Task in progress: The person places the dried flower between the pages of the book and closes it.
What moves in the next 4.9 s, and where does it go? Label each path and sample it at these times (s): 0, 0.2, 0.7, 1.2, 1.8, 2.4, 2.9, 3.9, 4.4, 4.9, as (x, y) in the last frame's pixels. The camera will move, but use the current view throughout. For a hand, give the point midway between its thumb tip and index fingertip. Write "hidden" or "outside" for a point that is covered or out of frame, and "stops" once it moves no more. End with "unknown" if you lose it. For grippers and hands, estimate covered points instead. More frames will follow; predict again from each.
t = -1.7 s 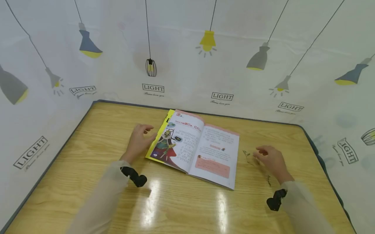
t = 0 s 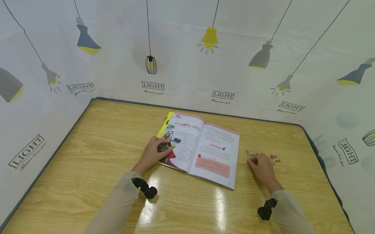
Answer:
green dried sprig: (249, 154) (249, 153) (249, 154) (249, 155) (247, 154) (235, 144) (227, 138) (207, 132) stops
right hand: (246, 159) (246, 159) (249, 156) (251, 153) (249, 148) (239, 139) (230, 134) (209, 128) (205, 137) (203, 142)

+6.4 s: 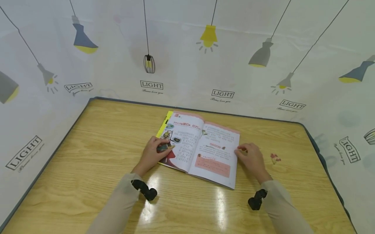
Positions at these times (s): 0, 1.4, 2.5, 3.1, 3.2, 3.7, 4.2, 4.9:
right hand: (234, 148) (234, 147) (235, 148) (235, 146) (235, 146) (236, 142) (235, 137) (230, 129)

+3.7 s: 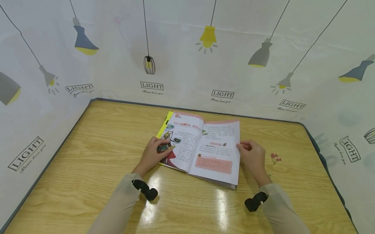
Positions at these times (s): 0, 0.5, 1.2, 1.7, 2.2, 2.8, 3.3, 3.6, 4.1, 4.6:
left hand: (172, 145) (172, 145) (172, 145) (172, 145) (172, 145) (173, 140) (196, 133) (205, 139) (197, 138) (188, 138)
right hand: (236, 142) (235, 137) (230, 129) (225, 124) (217, 120) (210, 117) (205, 116) (204, 115) (201, 115) (199, 115)

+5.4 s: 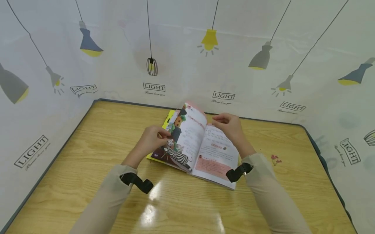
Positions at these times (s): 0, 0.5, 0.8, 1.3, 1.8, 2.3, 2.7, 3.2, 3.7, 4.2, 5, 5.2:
pink dried flower: (259, 157) (259, 157) (259, 157) (259, 157) (259, 157) (259, 157) (259, 157) (259, 156) (257, 156) (256, 156) (252, 151) (248, 150)
left hand: (170, 137) (163, 140) (162, 142) (162, 143) stops
right hand: (212, 121) (231, 126) (242, 132) (255, 143) (257, 150) (258, 157) (258, 159) (258, 159) (257, 160) (257, 159) (254, 154) (251, 153)

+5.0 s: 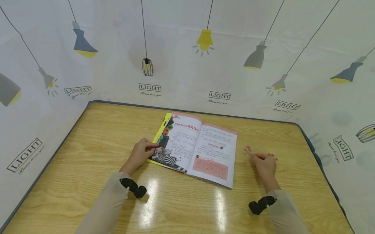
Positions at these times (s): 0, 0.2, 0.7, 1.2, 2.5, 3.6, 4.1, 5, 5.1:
pink dried flower: (248, 150) (245, 149) (234, 146) (226, 142) (208, 137) (201, 138) stops
right hand: (250, 152) (247, 152) (238, 149) (229, 146) (210, 140) (202, 142) (201, 141) (218, 144) (221, 144)

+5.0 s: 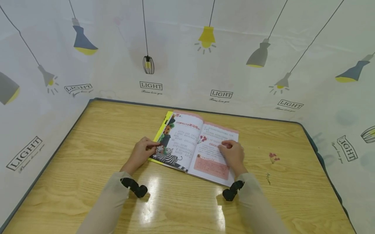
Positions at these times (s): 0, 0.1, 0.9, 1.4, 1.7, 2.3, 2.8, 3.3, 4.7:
right hand: (219, 143) (222, 144) (234, 145) (234, 143) (234, 141) (235, 141) (236, 137) (235, 132) (221, 117)

